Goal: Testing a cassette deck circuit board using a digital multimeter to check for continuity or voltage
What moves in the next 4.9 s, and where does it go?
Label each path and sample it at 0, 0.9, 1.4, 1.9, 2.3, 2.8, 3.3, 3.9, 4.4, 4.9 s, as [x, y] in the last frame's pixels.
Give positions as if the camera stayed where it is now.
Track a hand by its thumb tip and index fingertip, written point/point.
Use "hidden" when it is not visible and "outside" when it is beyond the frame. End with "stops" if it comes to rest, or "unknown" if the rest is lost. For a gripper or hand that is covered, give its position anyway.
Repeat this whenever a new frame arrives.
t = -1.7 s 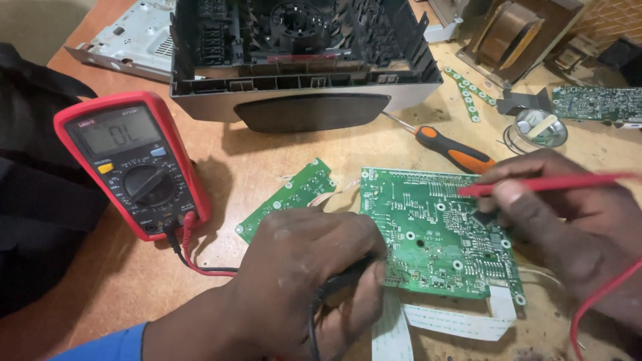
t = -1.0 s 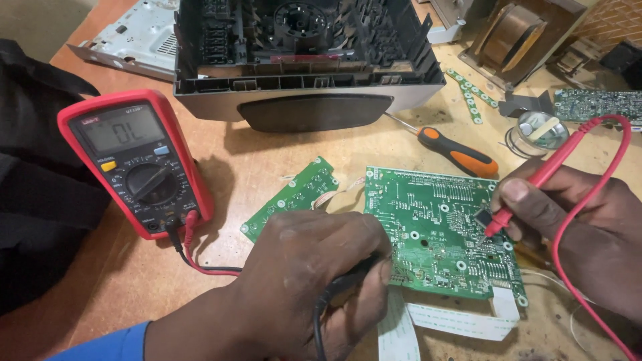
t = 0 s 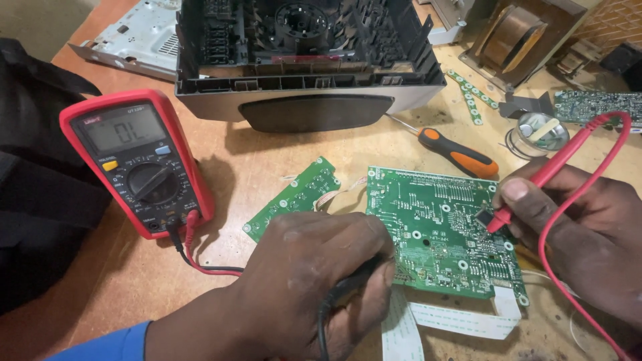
red multimeter probe: [537, 180] [526, 194] [457, 178] [456, 182] [455, 183] [453, 185] stops
black multimeter probe: [354, 279] [345, 234] [357, 220] [358, 217] [360, 218] [359, 218] [358, 219] [353, 207] stops
left hand: [384, 267]/[376, 276] [378, 220]/[377, 202] [378, 216]/[374, 195] [378, 211]/[373, 196] [378, 209]/[373, 197] [377, 208]/[374, 194] [376, 208]/[370, 198] [371, 201]/[373, 183] [373, 204]/[371, 189] [374, 205]/[370, 190]
right hand: [511, 186]/[492, 211] [501, 196]/[478, 174] [435, 188]/[419, 171] [437, 194]/[419, 173] [436, 193]/[417, 173] [435, 196]/[415, 178] [438, 195]/[418, 175] [436, 198]/[415, 177] stops

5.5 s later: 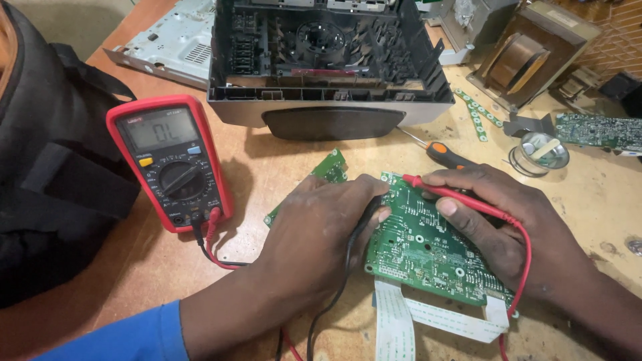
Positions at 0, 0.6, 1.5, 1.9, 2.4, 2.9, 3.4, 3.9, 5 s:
red multimeter probe: [458, 198] [457, 200] [456, 202] [580, 194] [567, 241] [557, 229] stops
black multimeter probe: [366, 217] [365, 218] [365, 220] [376, 224] [446, 237] [447, 240] [446, 240] [445, 244] [446, 252]
left hand: [386, 210]/[384, 200] [384, 212]/[382, 200] [383, 213]/[381, 203] [409, 218]/[410, 197] [479, 245]/[483, 221] [473, 244]/[480, 220] [473, 242]/[479, 219] [471, 244]/[478, 220] [469, 242]/[472, 221]
right hand: [441, 204]/[422, 186] [439, 208]/[419, 190] [440, 210]/[419, 191] [536, 191]/[537, 179] [510, 232]/[506, 224] [505, 222]/[505, 209] [504, 225]/[503, 216] [507, 224]/[508, 211] [504, 226]/[506, 210]

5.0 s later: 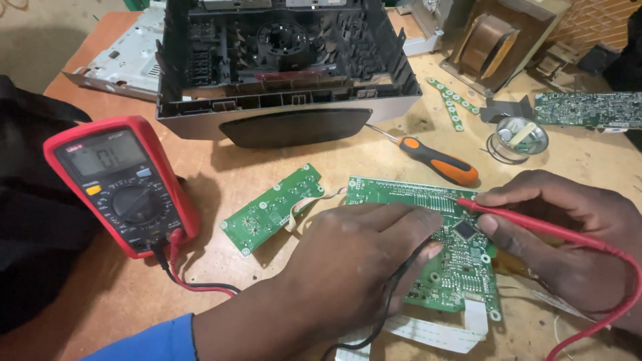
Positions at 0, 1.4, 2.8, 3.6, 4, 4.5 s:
red multimeter probe: [532, 224] [522, 225] [518, 226] [512, 224] stops
black multimeter probe: [411, 261] [410, 265] [408, 259] [404, 278] stops
left hand: [434, 248]/[437, 225] [435, 249]/[443, 223] [426, 245]/[426, 228] [410, 267]/[414, 249] [427, 251]/[425, 235] [432, 252]/[426, 233]
right hand: [481, 222]/[482, 205] [478, 225]/[461, 208] [480, 231]/[465, 211] [476, 223]/[454, 205] stops

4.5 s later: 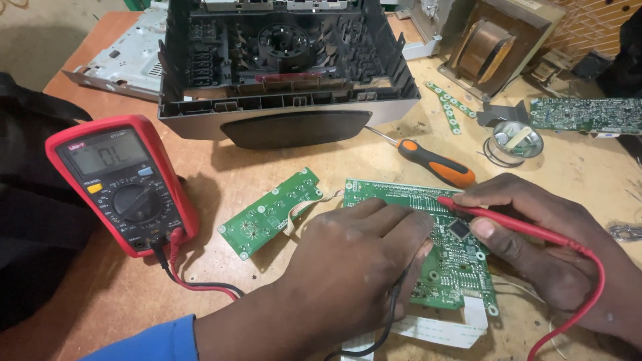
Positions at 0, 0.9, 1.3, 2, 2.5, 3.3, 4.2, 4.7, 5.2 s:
red multimeter probe: [509, 223] [555, 235] [553, 238] [549, 244] [506, 243] [492, 242] [484, 242] [484, 241] [502, 241]
black multimeter probe: [403, 275] [390, 293] [394, 291] [350, 244] [329, 240] [339, 253] [343, 256] stops
left hand: [428, 252]/[422, 233] [431, 285]/[440, 269] [432, 287]/[442, 268] [387, 229]/[393, 222] [358, 230]/[360, 229] [366, 239]/[367, 240] [370, 241]/[372, 241] [369, 243]/[369, 246] [369, 246]/[369, 240]
right hand: [476, 225]/[454, 205] [510, 226]/[494, 235] [499, 227]/[486, 242] [498, 235]/[502, 232] [483, 246]/[464, 221] [477, 251]/[449, 217] [471, 252]/[437, 222] [471, 248]/[437, 217] [490, 244]/[454, 228]

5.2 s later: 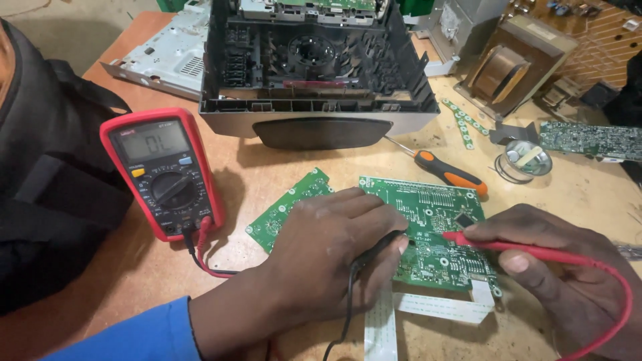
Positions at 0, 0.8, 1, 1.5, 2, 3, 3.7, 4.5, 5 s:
red multimeter probe: [517, 249] [514, 250] [514, 249] [515, 249] [514, 249] [505, 260] [474, 225] [471, 228] [446, 207]
black multimeter probe: [376, 249] [377, 250] [378, 250] [379, 250] [378, 250] [359, 245] [345, 255] [355, 274] [305, 219]
left hand: [399, 242]/[398, 237] [400, 243]/[398, 240] [397, 246]/[398, 239] [399, 242]/[398, 240] [400, 242]/[398, 239] [385, 235]/[383, 226] [369, 245]/[379, 229] [386, 258]/[394, 246] [390, 266]/[382, 260]
right hand: [506, 251]/[470, 235] [493, 254]/[466, 234] [495, 253]/[469, 230] [494, 253]/[468, 231] [493, 253]/[467, 230] [462, 299]/[450, 242] [435, 231]/[416, 203] [446, 230]/[416, 222] [422, 214]/[394, 213]

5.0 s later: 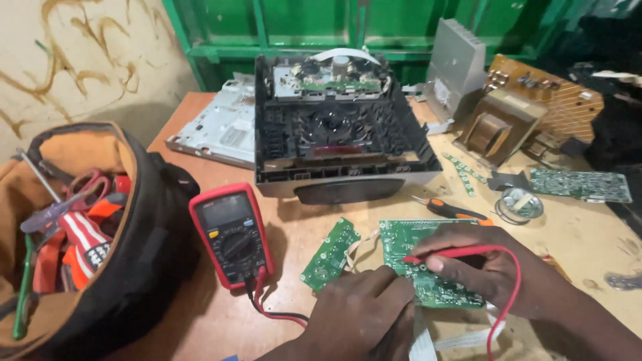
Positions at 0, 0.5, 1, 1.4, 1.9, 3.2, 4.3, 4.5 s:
red multimeter probe: [449, 253] [452, 254] [402, 251] [426, 255] [425, 260] [417, 272] [401, 297] [408, 296]
black multimeter probe: [341, 270] [304, 234] [292, 250] [308, 263] [311, 267] [307, 265] [316, 265] [320, 268]
small narrow green circuit board: [330, 255] [333, 253] [334, 241] [361, 250] [361, 255] [355, 260] stops
left hand: [409, 305]/[403, 300] [321, 223]/[330, 204] [327, 244]/[318, 235] [343, 271]/[340, 259] [345, 276]/[339, 263] [347, 271]/[330, 259] [351, 273]/[337, 257] [347, 278]/[339, 259]
right hand: [430, 260]/[408, 258] [431, 257]/[409, 254] [369, 271]/[361, 244] [385, 295]/[387, 245] [384, 294]/[388, 246] [375, 313]/[373, 259] [371, 298]/[364, 288] [377, 298]/[371, 288]

